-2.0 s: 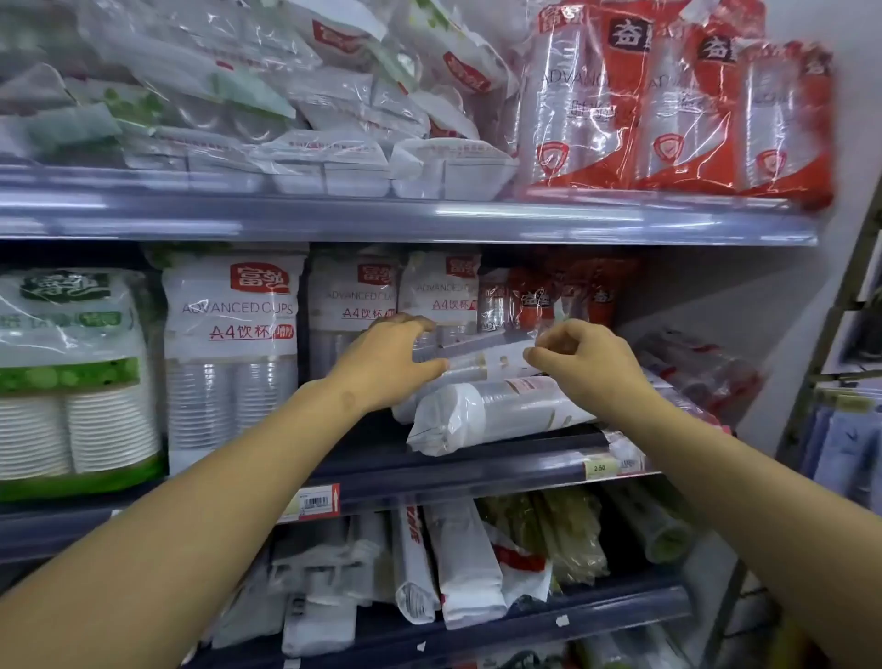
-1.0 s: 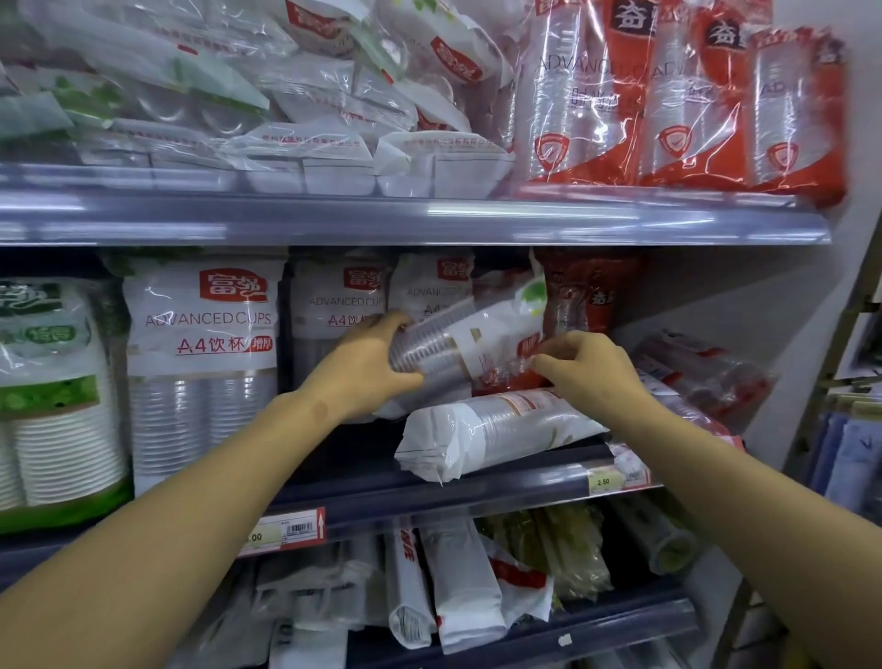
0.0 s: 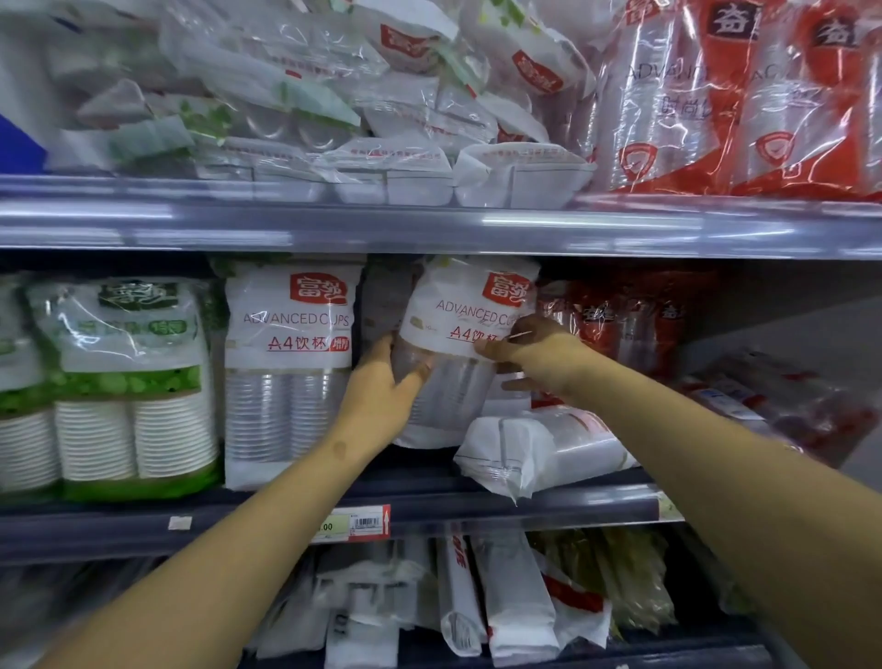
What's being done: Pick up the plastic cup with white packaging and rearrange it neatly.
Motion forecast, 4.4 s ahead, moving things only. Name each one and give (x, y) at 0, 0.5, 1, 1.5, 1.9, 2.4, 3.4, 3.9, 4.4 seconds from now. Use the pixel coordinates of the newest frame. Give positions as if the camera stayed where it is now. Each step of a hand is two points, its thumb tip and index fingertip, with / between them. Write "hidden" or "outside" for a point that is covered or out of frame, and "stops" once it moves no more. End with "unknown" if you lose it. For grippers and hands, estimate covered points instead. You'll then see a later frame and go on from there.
white pack of plastic cups: (462, 350) (440, 354) (415, 352) stops
white pack of plastic cups: (549, 450) (549, 450) (549, 450) (549, 450) (549, 450) (549, 450) (596, 450) (570, 436) (567, 365)
left hand: (430, 358)/(406, 328) (408, 356)/(377, 336) (390, 361)/(375, 350) (383, 363)/(359, 343) (379, 365)/(367, 351) (432, 345)/(376, 318) (664, 457)/(592, 381) (581, 461)/(584, 409) (560, 381)/(543, 347)
right hand: (475, 350)/(488, 338) (448, 344)/(476, 339) (426, 339)/(455, 342) (418, 345)/(447, 337) (415, 344)/(450, 332) (457, 310)/(480, 320) (671, 385)/(681, 408) (673, 463)/(674, 472) (623, 396)/(623, 397)

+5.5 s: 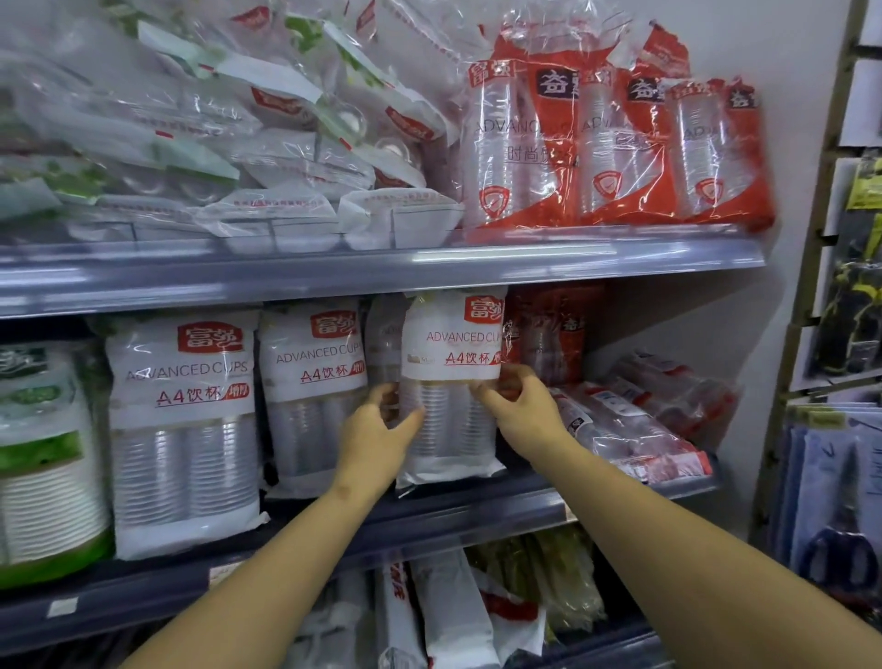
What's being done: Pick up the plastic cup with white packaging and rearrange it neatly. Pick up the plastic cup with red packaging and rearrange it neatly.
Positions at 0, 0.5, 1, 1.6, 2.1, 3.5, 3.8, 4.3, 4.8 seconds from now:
white pack of plastic cups: (451, 386) (426, 384) (414, 385) stops
red pack of plastic cups: (627, 430) (627, 430) (627, 430) (627, 430) (627, 430) (627, 430) (627, 430) (615, 433) (610, 395)
left hand: (425, 406)/(401, 385) (399, 404)/(384, 388) (388, 410)/(374, 386) (385, 411)/(368, 386) (392, 415)/(364, 383) (566, 431)/(555, 389) (548, 430)/(548, 384) (563, 455)/(579, 395) (569, 413)/(563, 373)
right hand: (473, 378)/(491, 366) (441, 380)/(459, 369) (428, 386)/(454, 368) (424, 385)/(451, 370) (442, 387)/(474, 375) (666, 419)/(675, 383) (658, 397)/(655, 368) (656, 415)/(624, 388) (652, 405)/(629, 376)

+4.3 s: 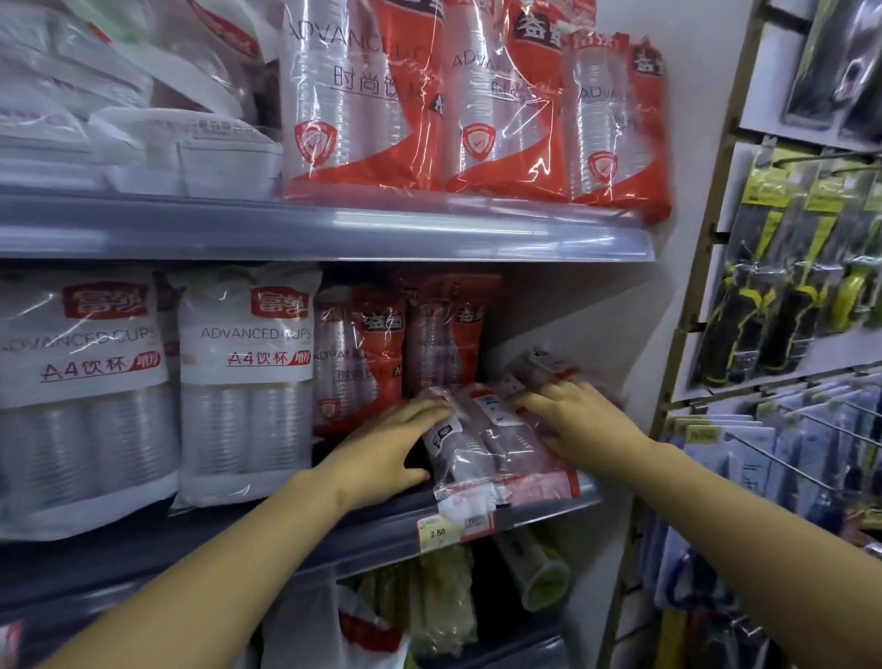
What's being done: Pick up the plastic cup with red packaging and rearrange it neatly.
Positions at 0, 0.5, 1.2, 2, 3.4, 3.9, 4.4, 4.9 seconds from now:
red pack of plastic cups: (493, 444) (491, 400) (464, 354) (456, 350) (462, 345) (477, 318) stops
red pack of plastic cups: (549, 375) (549, 375) (549, 375) (549, 375) (549, 375) (549, 375) (587, 392) (576, 379)
left hand: (430, 470)/(455, 400) (436, 423)/(437, 374) (427, 334)/(420, 344) (430, 361)/(411, 347) (447, 352)/(419, 337) (536, 365)/(510, 357) (596, 441)/(545, 371) (566, 415)/(539, 374)
right hand: (538, 425)/(509, 392) (534, 413)/(513, 379) (487, 360)/(489, 347) (467, 359)/(472, 358) (484, 342)/(499, 334) (570, 343)/(580, 331) (610, 364)/(601, 350) (608, 340)/(594, 361)

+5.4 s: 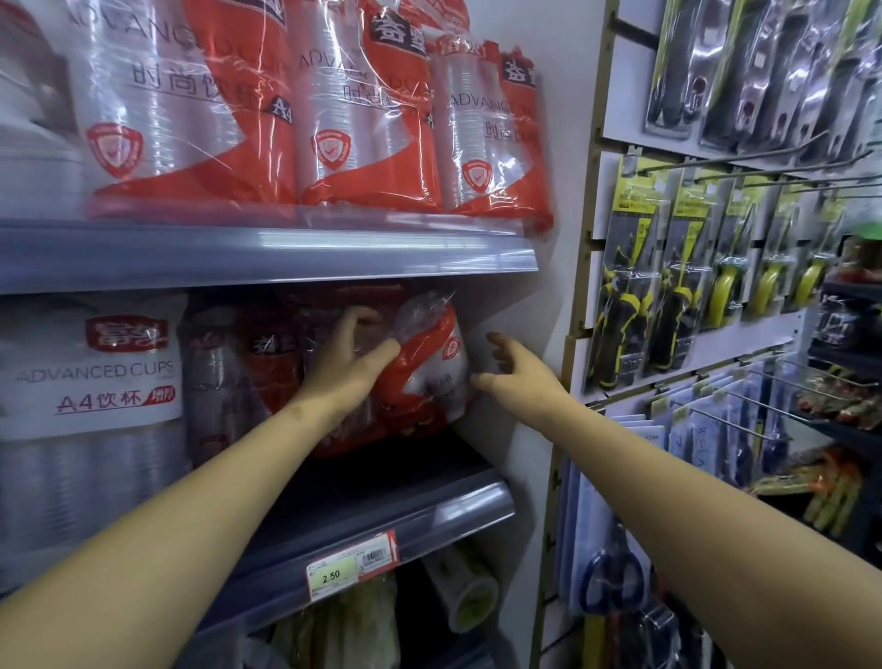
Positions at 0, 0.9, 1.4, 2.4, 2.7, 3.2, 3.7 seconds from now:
red pack of plastic cups: (397, 375) (405, 375) (293, 397) (247, 405) stops
left hand: (401, 343)/(388, 322) (395, 378)/(378, 353) (283, 392)/(238, 369) (256, 420)/(200, 370) (257, 428)/(199, 374) (262, 447)/(206, 379) (247, 463)/(202, 395)
right hand: (473, 375)/(489, 332) (435, 370)/(443, 362) (314, 380)/(336, 379) (274, 396)/(307, 381) (269, 401)/(300, 394) (272, 404)/(318, 393) (273, 420)/(309, 388)

